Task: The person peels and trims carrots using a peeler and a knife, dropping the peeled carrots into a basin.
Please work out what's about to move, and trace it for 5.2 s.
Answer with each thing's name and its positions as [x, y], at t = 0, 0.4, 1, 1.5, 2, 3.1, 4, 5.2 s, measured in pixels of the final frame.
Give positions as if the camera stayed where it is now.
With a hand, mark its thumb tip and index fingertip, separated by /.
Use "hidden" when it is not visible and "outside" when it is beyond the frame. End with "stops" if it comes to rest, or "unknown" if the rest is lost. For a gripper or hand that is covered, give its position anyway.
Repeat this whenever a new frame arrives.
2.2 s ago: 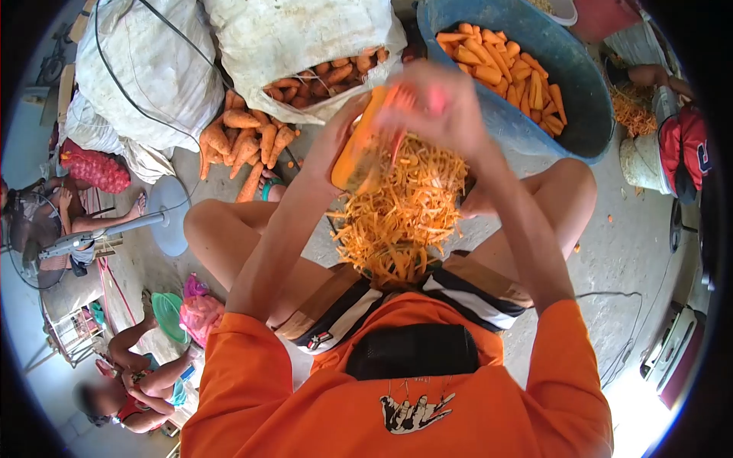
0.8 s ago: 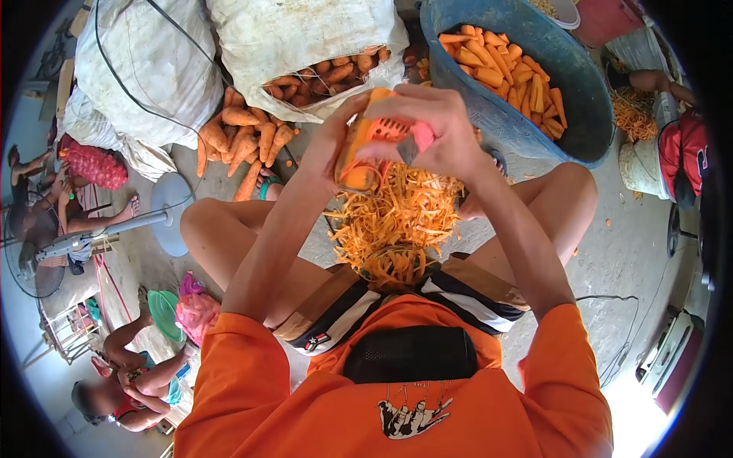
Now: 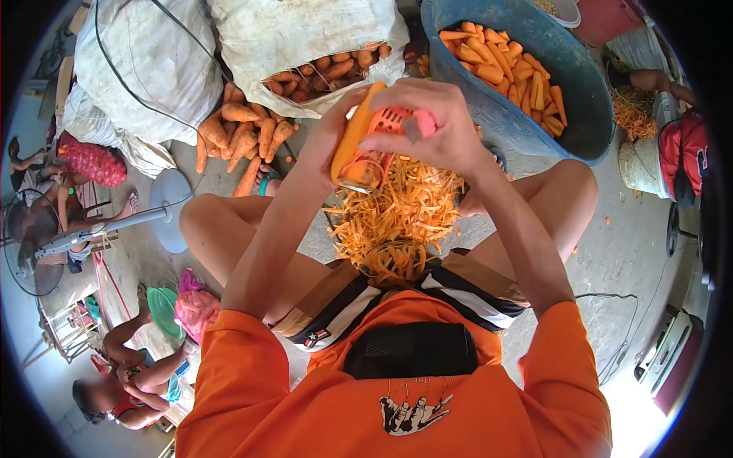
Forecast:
peeled carrot: [356, 135] [355, 141] [364, 136] [360, 149] [366, 143] [371, 139] [355, 109] [369, 129]
orange-red Y-shaped peeler: [381, 133] [386, 125] [433, 65] [393, 120] [440, 58] [445, 126] [431, 129] [407, 136]
pink-handled knife: [420, 125] [422, 111] [477, 55] [432, 107] [472, 45] [441, 92] [424, 94] [406, 102]
left hand: [360, 83]/[384, 92] [361, 92]/[382, 97] [362, 87]/[387, 94] [372, 94]/[390, 97] [369, 95]/[388, 103] [386, 156]/[384, 148] [372, 133]/[354, 115] [370, 130]/[372, 108]
right hand: [375, 123]/[379, 101] [379, 107]/[389, 89] [421, 60]/[431, 49] [381, 131]/[388, 98] [428, 61]/[429, 52] [446, 106]/[454, 103] [426, 111]/[442, 106] [400, 115]/[416, 115]

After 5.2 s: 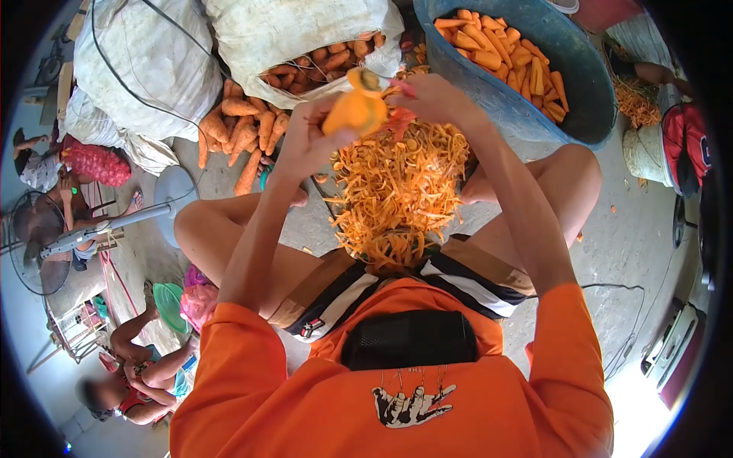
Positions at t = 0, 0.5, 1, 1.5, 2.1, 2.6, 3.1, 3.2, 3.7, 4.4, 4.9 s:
peeled carrot: [355, 111] [370, 102] [357, 88] [339, 78] [368, 85] [348, 79] [350, 78] [352, 78] [347, 85] [322, 94] [334, 95]
orange-red Y-shaped peeler: [400, 120] [392, 130] [384, 132] [376, 141] [409, 88] [379, 116] [386, 109] [375, 130] [414, 78] [409, 82] [379, 104]
pink-handled knife: [397, 87] [381, 90] [376, 84] [364, 97] [416, 47] [368, 77] [382, 72] [366, 89] [421, 39] [416, 41] [380, 61]
left hand: [355, 112]/[359, 92] [360, 130]/[349, 71] [366, 118]/[349, 64] [363, 110]/[330, 51] [382, 140]/[356, 45] [367, 112]/[337, 49] [355, 113]/[334, 47] [363, 114]/[336, 51] [348, 128]/[339, 43] [299, 143]/[318, 47] [335, 145]/[336, 41]
right hand: [392, 100]/[408, 100] [388, 108]/[393, 95] [378, 110]/[379, 100] [372, 116]/[374, 105] [411, 68]/[419, 67] [383, 94]/[380, 79] [392, 78]/[397, 72] [382, 100]/[377, 87] [419, 55]/[430, 57] [417, 56]/[428, 61] [380, 70]/[387, 72]

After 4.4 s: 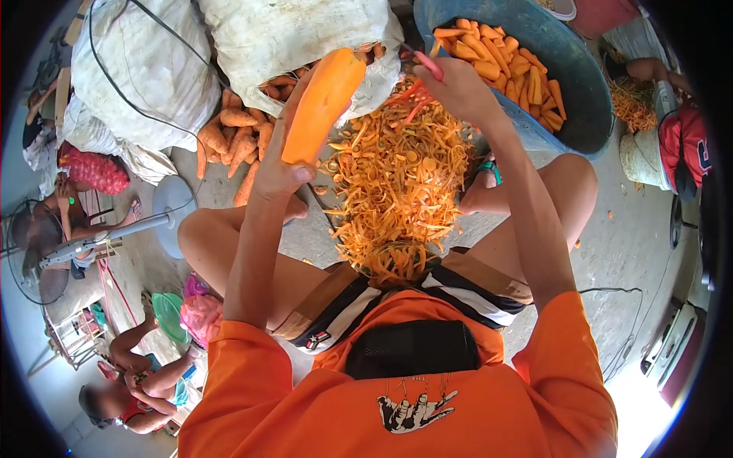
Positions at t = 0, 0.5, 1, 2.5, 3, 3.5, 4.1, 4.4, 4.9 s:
peeled carrot: [322, 106] [335, 107] [328, 131] [495, 26] stops
large thick carrot: hidden hidden hidden hidden [328, 47] [361, 99] [354, 114] [359, 131] [364, 141]
orange-red Y-shaped peeler: [412, 98] [384, 125] [424, 90] [511, 62] [451, 75] [407, 122] [412, 85] [386, 114] [437, 47]
pink-handled knife: [419, 57] [386, 80] [428, 58] [543, 37] [465, 46] [403, 79] [448, 60] [422, 94] [473, 34]
left hand: [310, 170]/[324, 66] [346, 174]/[343, 61] [338, 160]/[355, 92] [342, 75]/[330, 61] [295, 33]/[326, 23] [377, 94]/[370, 88] [338, 80]/[364, 79] [357, 88]/[384, 87] [360, 100]/[387, 110]
right hand: [421, 72]/[431, 77] [386, 90]/[392, 91] [425, 74]/[438, 79] [514, 40]/[517, 43] [453, 56]/[463, 50] [396, 100]/[409, 95] [397, 80]/[417, 71] [368, 119]/[379, 88] [420, 42]/[427, 31]

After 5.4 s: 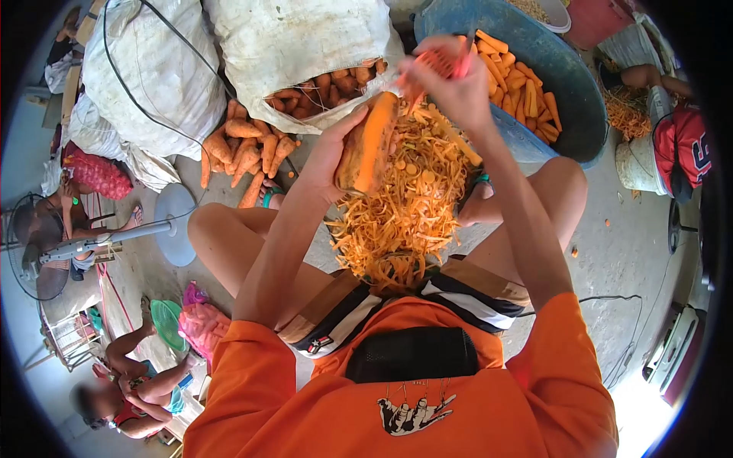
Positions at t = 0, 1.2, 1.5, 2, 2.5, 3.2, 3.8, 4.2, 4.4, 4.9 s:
large thick carrot: [369, 143] [368, 150] [362, 155] [364, 151] [362, 148] [361, 151] [360, 151] [363, 156] [368, 152] [352, 149]
orange-red Y-shaped peeler: [428, 69] [440, 63] [382, 141] [419, 75] [418, 79] [411, 76] [372, 136] [400, 90] [412, 78] [374, 141]
pink-handled knife: [465, 55] [486, 44] [416, 132] [453, 67] [459, 65] [453, 56] [412, 112] [434, 75] [460, 51] [418, 127]
left hand: [364, 107]/[387, 111] [361, 110]/[384, 95] [358, 115]/[374, 101] [359, 111]/[381, 111] [353, 106]/[378, 109] [356, 111]/[375, 109] [353, 111]/[373, 108] [354, 113]/[378, 118] [357, 113]/[382, 117] [349, 106]/[379, 107]
right hand: [410, 61]/[425, 61] [437, 47]/[444, 45] [365, 142]/[376, 119] [399, 74]/[406, 60] [397, 82]/[401, 67] [395, 78]/[403, 64] [359, 134]/[359, 117] [380, 98]/[387, 79] [399, 72]/[404, 58] [363, 129]/[366, 109]

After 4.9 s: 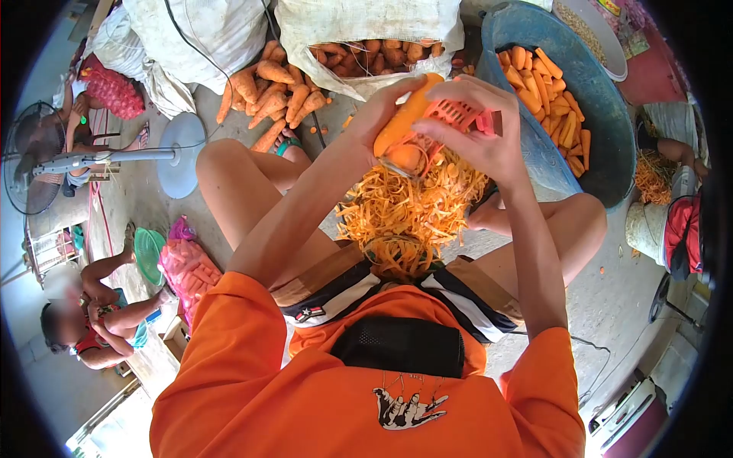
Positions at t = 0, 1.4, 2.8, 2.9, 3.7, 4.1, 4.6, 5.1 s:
large thick carrot: [405, 120] [429, 100] [400, 111] [404, 114] [408, 121] [395, 112] [392, 122] [401, 108]
orange-red Y-shaped peeler: [441, 120] [509, 55] [442, 84] [467, 57] [488, 56] [458, 90] [431, 108] [441, 89]
pink-handled knife: [490, 123] [562, 47] [488, 75] [509, 50] [540, 40] [516, 77] [482, 106] [487, 77]
left hand: [417, 76]/[445, 88] [435, 54]/[451, 66] [407, 66]/[430, 73] [413, 71]/[438, 79] [420, 71]/[433, 77] [409, 66]/[433, 73] [405, 69]/[429, 79] [415, 68]/[436, 76]
right hand: [433, 104]/[443, 85] [501, 37]/[507, 30] [432, 73]/[440, 58] [453, 49]/[460, 40] [480, 39]/[484, 39] [440, 81]/[449, 69] [417, 100]/[425, 80] [423, 86]/[432, 75]

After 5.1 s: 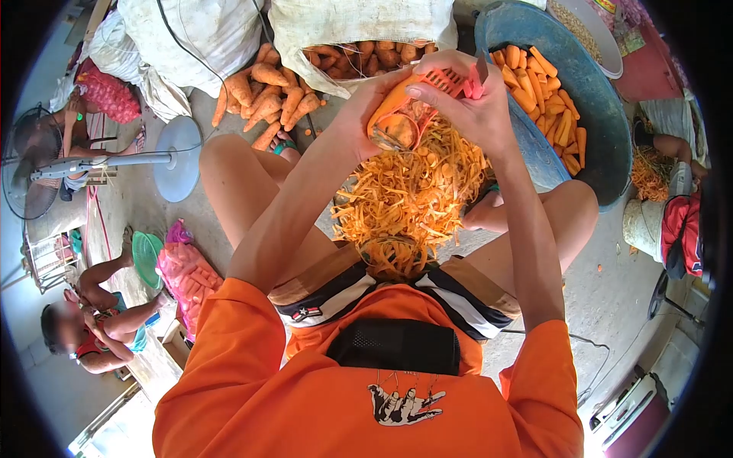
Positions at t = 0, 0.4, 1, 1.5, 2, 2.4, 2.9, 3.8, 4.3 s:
large thick carrot: [392, 110] [395, 106] [397, 114] [358, 64] [391, 79] [408, 95] [407, 105] [395, 84] [386, 102]
orange-red Y-shaped peeler: [431, 90] [431, 100] [482, 55] [519, 65] [477, 82] [443, 143] [447, 131] [438, 133] [481, 100]
pink-handled knife: [476, 78] [480, 89] [526, 51] [562, 59] [488, 62] [420, 104] [435, 90] [430, 90] [500, 68]
left hand: [405, 70]/[426, 77] [401, 69]/[428, 78] [405, 73]/[427, 89] [247, 52]/[382, 13] [401, 73]/[395, 63] [437, 125]/[428, 117] [430, 133]/[419, 123] [418, 102]/[404, 81] [402, 87]/[400, 62]
right hand: [412, 88]/[421, 77] [426, 81]/[430, 73] [477, 40]/[485, 35] [514, 48]/[521, 47] [463, 80]/[475, 72] [439, 119]/[440, 106] [445, 103]/[452, 100] [428, 105]/[433, 99] [480, 74]/[491, 94]

